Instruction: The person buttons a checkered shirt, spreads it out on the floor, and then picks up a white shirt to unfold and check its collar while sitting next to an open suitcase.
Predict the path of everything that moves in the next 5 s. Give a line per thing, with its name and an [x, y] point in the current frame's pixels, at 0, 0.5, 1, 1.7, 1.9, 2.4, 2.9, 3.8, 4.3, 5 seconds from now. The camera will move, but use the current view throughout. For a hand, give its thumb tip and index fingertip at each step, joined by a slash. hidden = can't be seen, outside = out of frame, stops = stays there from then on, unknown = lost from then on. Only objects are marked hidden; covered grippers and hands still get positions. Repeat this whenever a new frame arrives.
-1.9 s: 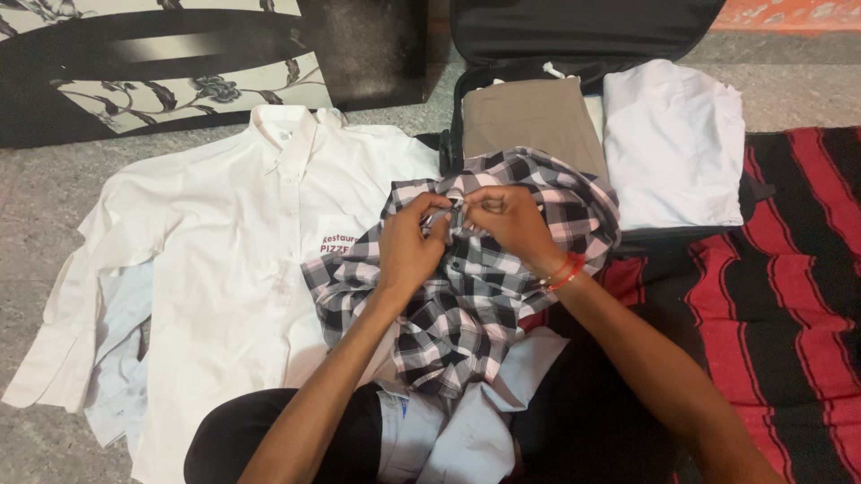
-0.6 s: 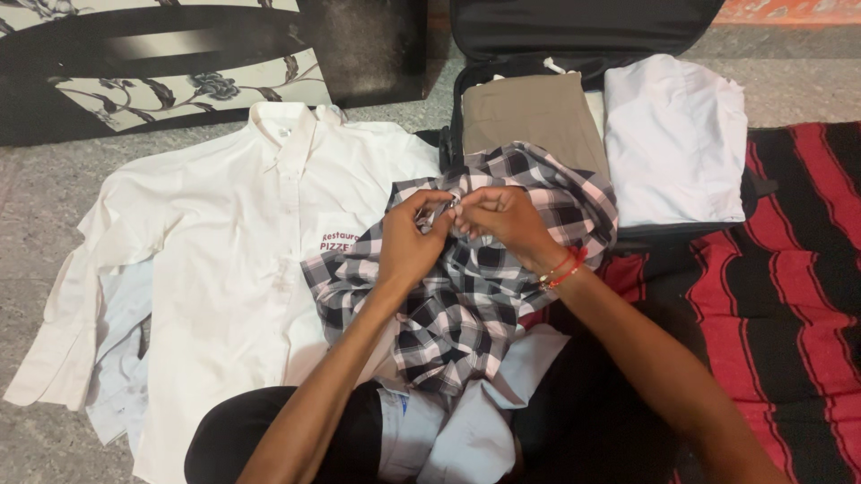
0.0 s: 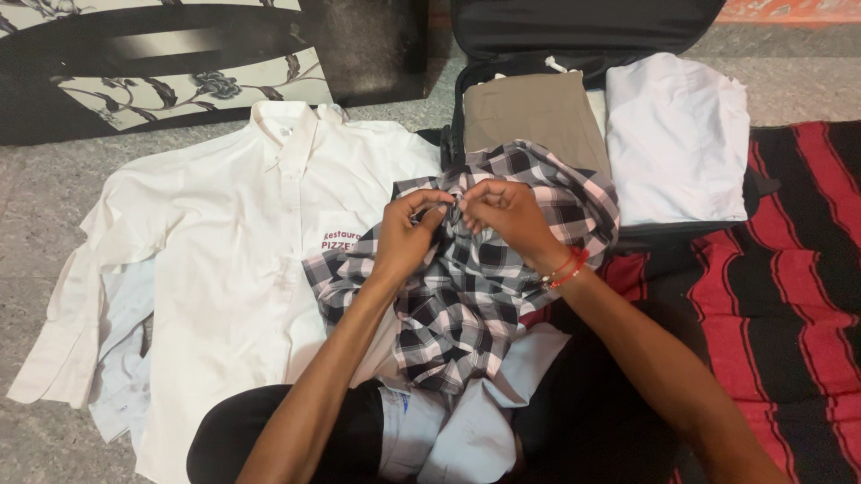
left hand: [444, 210]/[451, 201] [438, 209]/[452, 203] [430, 204]/[441, 194] [425, 206]/[440, 203] [425, 208]/[438, 200] [466, 237]/[450, 222] [461, 224]/[447, 221] [450, 199]/[446, 215] [450, 215]/[445, 202] [454, 210]/[445, 202]
right hand: [468, 207]/[462, 207] [476, 197]/[471, 198] [489, 184]/[486, 188] [514, 170]/[510, 175] [513, 168]/[506, 170] [499, 177]/[498, 182] [493, 182]/[487, 192] [450, 221]/[458, 204] [463, 211]/[458, 198] [461, 208]/[459, 201]

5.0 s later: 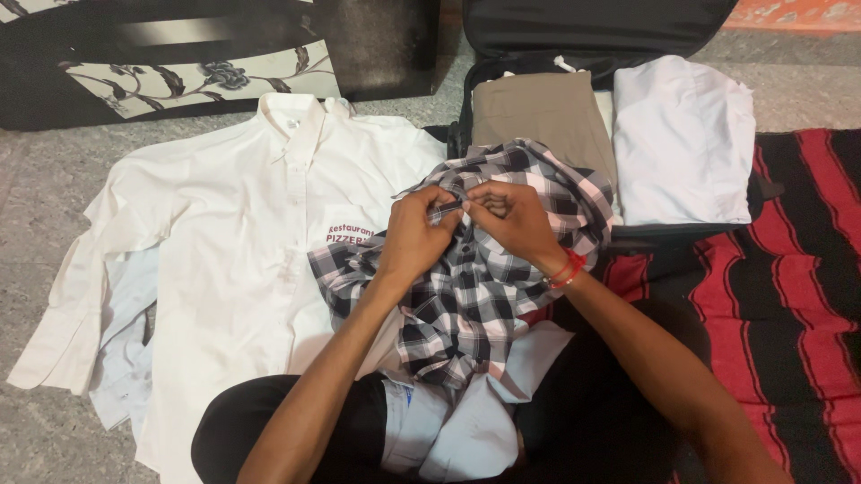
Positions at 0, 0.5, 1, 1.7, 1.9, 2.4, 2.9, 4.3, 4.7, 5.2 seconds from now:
right hand: [469, 207]/[466, 200] [468, 207]/[467, 202] [470, 206]/[463, 211] [467, 208]/[463, 213] [467, 211]/[462, 211] [486, 199]/[481, 196] [494, 190]/[489, 188] [472, 208]/[472, 194] [473, 201]/[474, 194] [472, 213]/[477, 194]

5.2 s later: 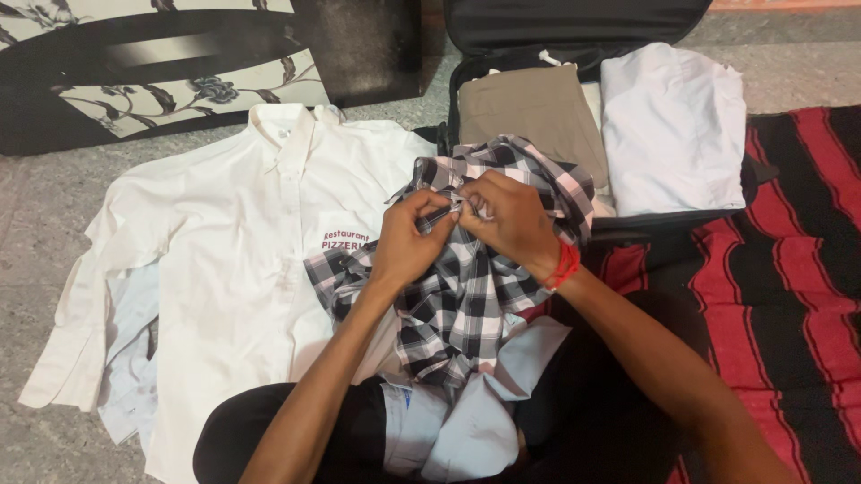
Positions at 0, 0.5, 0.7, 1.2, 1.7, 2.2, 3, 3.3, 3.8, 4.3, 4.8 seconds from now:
left hand: [454, 216]/[449, 202] [444, 209]/[443, 202] [439, 210]/[443, 204] [446, 206]/[446, 207] [441, 202]/[446, 199] [473, 242]/[454, 237] [447, 214]/[441, 229] [440, 206]/[438, 230] [452, 227]/[448, 225] [448, 220]/[441, 223] [446, 222]/[443, 223]
right hand: [460, 212]/[464, 194] [465, 206]/[457, 205] [459, 209]/[455, 206] [455, 209]/[451, 206] [463, 204]/[460, 203] [470, 195]/[467, 192] [473, 200]/[469, 201] [436, 246]/[450, 224] [454, 228]/[460, 219] [449, 224]/[451, 219] [457, 217]/[457, 207]

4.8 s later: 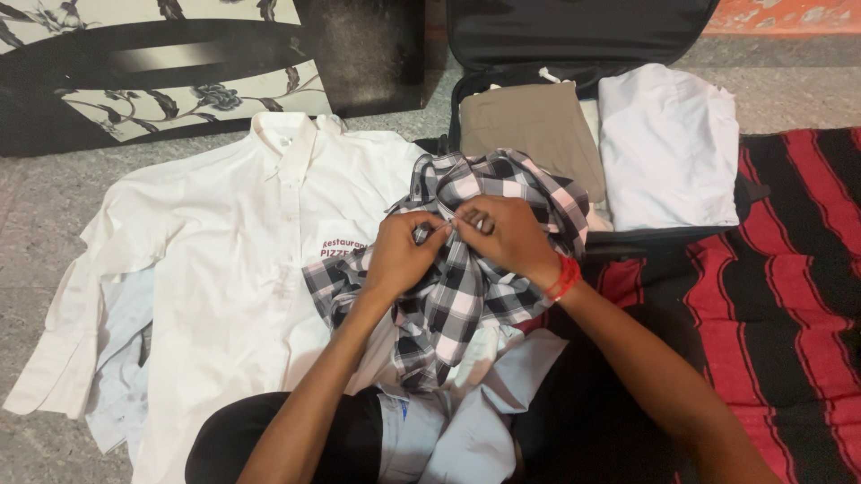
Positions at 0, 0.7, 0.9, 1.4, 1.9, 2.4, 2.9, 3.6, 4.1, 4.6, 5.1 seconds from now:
black, white and pink checkered shirt: [455, 268] [455, 267] [455, 266] [456, 266] [456, 265] [456, 264] [455, 266] [458, 265] [446, 253] [458, 260] [451, 246]
left hand: [447, 230]/[443, 231] [441, 225]/[438, 219] [441, 226]/[437, 219] [449, 227]/[443, 222] [442, 223]/[440, 223] [452, 228]/[448, 222] [439, 215]/[439, 221] [453, 259]/[448, 256] [434, 212]/[432, 216] [427, 201]/[424, 219] [382, 183]/[387, 211]
right hand: [458, 225]/[458, 216] [461, 225]/[455, 228] [460, 227]/[456, 229] [455, 230]/[453, 232] [456, 227]/[450, 225] [460, 218]/[457, 225] [466, 212]/[466, 216] [486, 189]/[486, 191] [433, 273]/[446, 239] [458, 222]/[461, 222] [484, 228]/[468, 221]

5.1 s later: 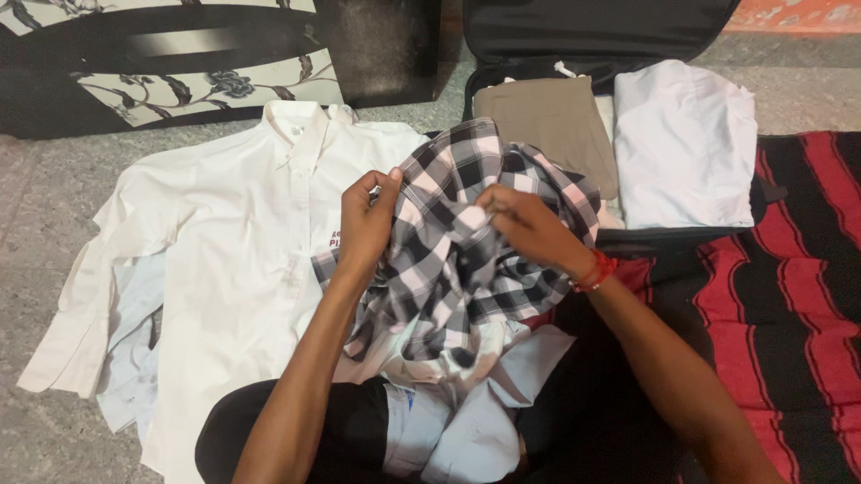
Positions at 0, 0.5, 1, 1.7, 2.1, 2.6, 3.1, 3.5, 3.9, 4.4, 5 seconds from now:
left hand: [395, 174]/[399, 203] [407, 178]/[419, 201] [457, 210]/[461, 224] [467, 223]/[463, 219] [465, 224]/[463, 220] [463, 220]/[456, 212] [459, 220]/[455, 211] [458, 218]/[455, 210] [458, 212]/[459, 208] [453, 209]/[449, 207] [479, 262]/[465, 256]
right hand: [496, 222]/[480, 215] [511, 199]/[490, 201] [462, 234]/[470, 215] [474, 215]/[474, 216] [475, 223]/[476, 211] [480, 213]/[474, 216] [478, 213]/[472, 215] [476, 216]/[471, 215] [477, 216]/[472, 215] [487, 205]/[481, 202] [496, 193]/[490, 191]

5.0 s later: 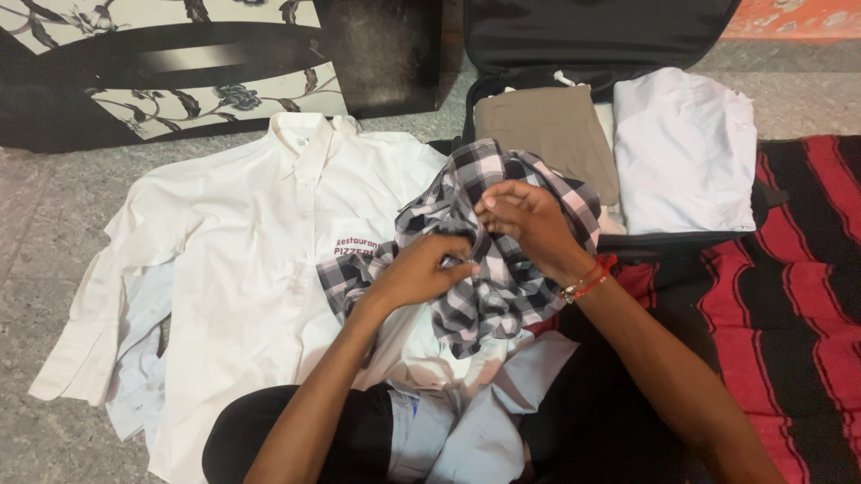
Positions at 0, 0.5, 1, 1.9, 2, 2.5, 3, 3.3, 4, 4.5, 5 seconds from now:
left hand: [478, 270]/[465, 264] [456, 233]/[461, 230] [456, 229]/[459, 221] [460, 227]/[458, 220] [455, 230]/[454, 224] [452, 232]/[454, 223] [460, 241]/[456, 236] [454, 234]/[459, 227] [457, 230]/[458, 221] [455, 231]/[450, 224] [457, 225]/[456, 229]
right hand: [493, 202]/[488, 200] [460, 242]/[474, 220] [471, 226]/[471, 215] [472, 221]/[470, 222] [474, 221]/[467, 224] [473, 221]/[467, 216] [468, 236]/[470, 223] [474, 226]/[470, 226] [471, 232]/[466, 233] [464, 236]/[459, 232] [469, 232]/[465, 227]

